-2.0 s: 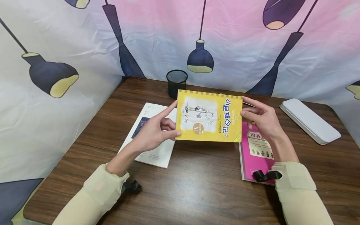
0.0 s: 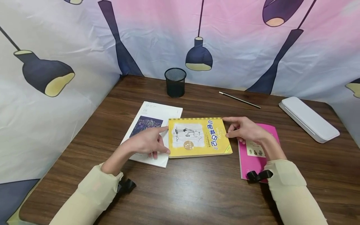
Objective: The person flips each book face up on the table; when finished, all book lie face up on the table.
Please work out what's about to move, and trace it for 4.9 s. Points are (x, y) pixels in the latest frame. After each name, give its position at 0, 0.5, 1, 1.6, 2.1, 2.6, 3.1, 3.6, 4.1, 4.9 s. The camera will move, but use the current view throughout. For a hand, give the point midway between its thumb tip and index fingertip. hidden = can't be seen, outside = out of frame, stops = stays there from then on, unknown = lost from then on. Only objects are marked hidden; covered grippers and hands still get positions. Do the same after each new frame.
left hand: (164, 139) (164, 126) (165, 123) (165, 123) (164, 125) (163, 131) (162, 134) (160, 135) (159, 136) (158, 140)
right hand: (220, 128) (224, 128) (226, 141) (222, 140) (222, 140) (222, 140) (222, 140) (221, 138) (221, 138) (221, 133)

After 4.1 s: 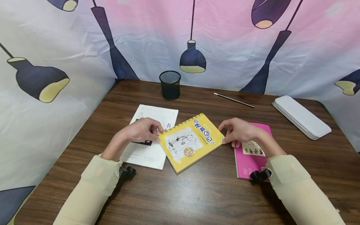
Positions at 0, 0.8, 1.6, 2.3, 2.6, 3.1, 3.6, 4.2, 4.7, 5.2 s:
yellow cartoon diary book: (191, 141) (191, 142) (191, 141) (192, 141) (193, 142) (194, 141) (196, 140) (198, 138) stops
left hand: (155, 139) (154, 142) (157, 146) (162, 142) (164, 143) (168, 143) (171, 145) (175, 145) stops
right hand: (217, 138) (216, 134) (215, 130) (214, 128) (214, 126) (213, 123) stops

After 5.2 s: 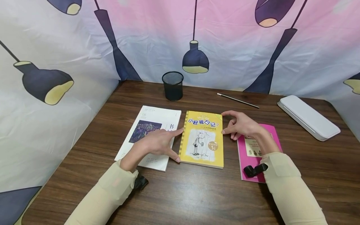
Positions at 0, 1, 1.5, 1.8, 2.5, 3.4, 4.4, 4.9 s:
left hand: (178, 145) (178, 145) (178, 144) (178, 144) (190, 142) (227, 158) (245, 171) (243, 169)
right hand: (217, 123) (217, 123) (217, 123) (217, 121) (234, 108) (262, 123) (270, 129) (269, 130)

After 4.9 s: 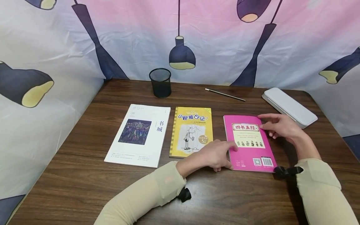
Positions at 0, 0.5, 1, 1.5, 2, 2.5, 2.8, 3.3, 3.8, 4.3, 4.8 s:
right hand: (255, 122) (255, 122) (255, 121) (260, 118) (265, 116) (265, 113) (263, 113) (262, 112) (262, 113) (264, 113) (267, 112)

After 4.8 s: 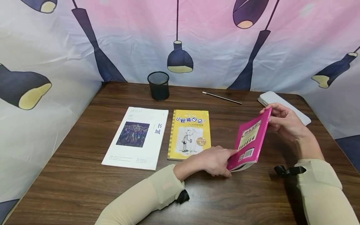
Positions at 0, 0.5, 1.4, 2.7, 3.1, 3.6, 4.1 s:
pink illustrated book: (250, 141) (250, 139) (247, 126) (232, 136) (231, 138) (230, 139) (229, 140)
left hand: (232, 164) (227, 166) (218, 125) (199, 134) (199, 137) (198, 137) (195, 133)
right hand: (263, 114) (266, 112) (267, 105) (249, 124) (247, 127) stops

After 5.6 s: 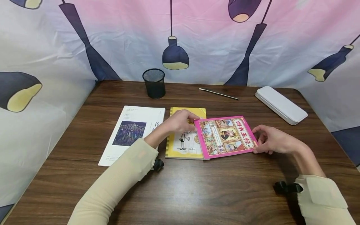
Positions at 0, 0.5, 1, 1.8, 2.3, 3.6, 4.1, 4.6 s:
left hand: (194, 124) (193, 127) (192, 133) (192, 139) (195, 140) (205, 140) (208, 140) (209, 141)
right hand: (248, 141) (247, 141) (248, 141) (249, 137) (248, 134) (246, 130) stops

